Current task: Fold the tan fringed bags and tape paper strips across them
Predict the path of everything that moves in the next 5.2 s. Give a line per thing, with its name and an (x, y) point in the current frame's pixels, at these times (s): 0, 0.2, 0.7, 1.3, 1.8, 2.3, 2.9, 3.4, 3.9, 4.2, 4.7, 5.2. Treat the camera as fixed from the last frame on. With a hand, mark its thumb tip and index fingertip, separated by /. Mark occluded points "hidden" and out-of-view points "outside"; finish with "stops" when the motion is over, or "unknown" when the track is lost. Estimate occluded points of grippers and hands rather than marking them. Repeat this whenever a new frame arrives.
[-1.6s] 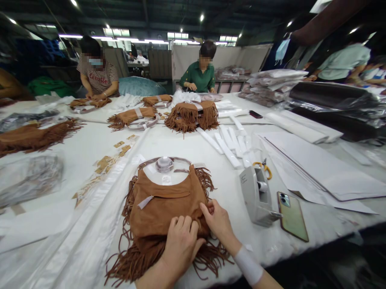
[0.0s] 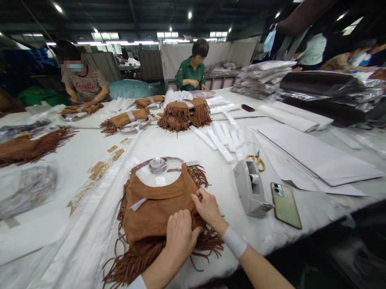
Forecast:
tan fringed bag: (160, 209) (161, 209) (161, 208) (163, 207) (165, 209) (159, 208) (162, 208) (163, 209) (165, 210) (166, 210) (167, 209) (169, 208)
left hand: (197, 226)/(190, 221) (194, 225)/(192, 222) (194, 221)/(192, 221) (184, 213)/(181, 211) (140, 262)/(153, 253) (159, 242)/(160, 217) (166, 219)/(163, 226) (164, 222)/(169, 212) (166, 227)/(172, 216) (167, 225)/(172, 215) (160, 216)/(169, 206) (159, 215)/(170, 204)
right hand: (194, 195)/(197, 200) (195, 193)/(198, 198) (193, 191)/(194, 197) (197, 238)/(197, 243) (200, 233)/(199, 236) (181, 235)/(178, 220) (166, 222)/(165, 218) (167, 227)/(166, 224) (161, 242)/(160, 234) (157, 238)/(157, 230) (159, 234)/(162, 237) (161, 233)/(159, 229)

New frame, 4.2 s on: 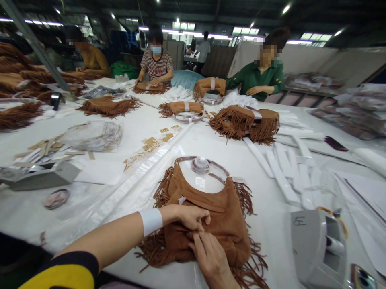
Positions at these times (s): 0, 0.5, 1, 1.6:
left hand: (201, 232)/(208, 225) (196, 219)/(207, 213) (195, 217)/(208, 213) (193, 219)/(208, 217)
right hand: (193, 241)/(193, 233) (195, 238)/(195, 242) (190, 235)/(191, 230) (186, 238)/(186, 226)

